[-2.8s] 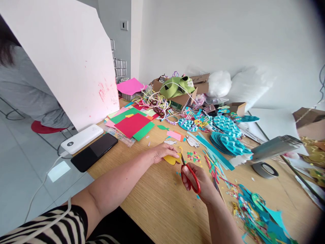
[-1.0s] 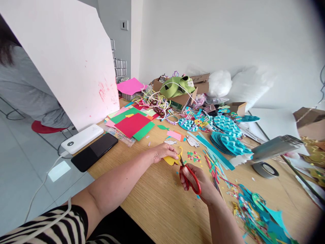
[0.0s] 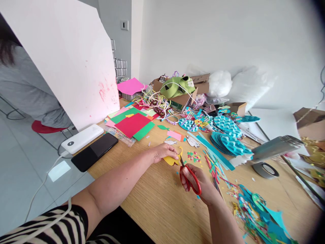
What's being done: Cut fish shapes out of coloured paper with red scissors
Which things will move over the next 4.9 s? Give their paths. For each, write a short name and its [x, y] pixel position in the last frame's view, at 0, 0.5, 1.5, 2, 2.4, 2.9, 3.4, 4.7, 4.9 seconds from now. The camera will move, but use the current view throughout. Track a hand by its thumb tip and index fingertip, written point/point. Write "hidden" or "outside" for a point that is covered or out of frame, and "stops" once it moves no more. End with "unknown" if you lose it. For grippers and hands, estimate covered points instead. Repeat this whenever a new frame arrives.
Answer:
yellow paper piece: [171, 160] [175, 157] [178, 147] stops
left hand: [180, 160]/[178, 158] [182, 146]/[181, 153] [183, 151]/[181, 151] [184, 155]/[182, 153] stops
right hand: [181, 168]/[184, 179] [185, 164]/[186, 176] [181, 162]/[184, 170] stops

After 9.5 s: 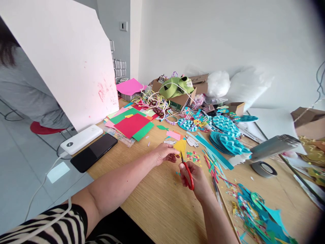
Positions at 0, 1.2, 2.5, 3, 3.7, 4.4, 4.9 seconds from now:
right hand: [177, 164]/[183, 172] [177, 164]/[183, 173] [179, 164]/[183, 174] [181, 163]/[181, 174] [179, 165]/[182, 174] [184, 161]/[182, 173] [184, 161]/[183, 173]

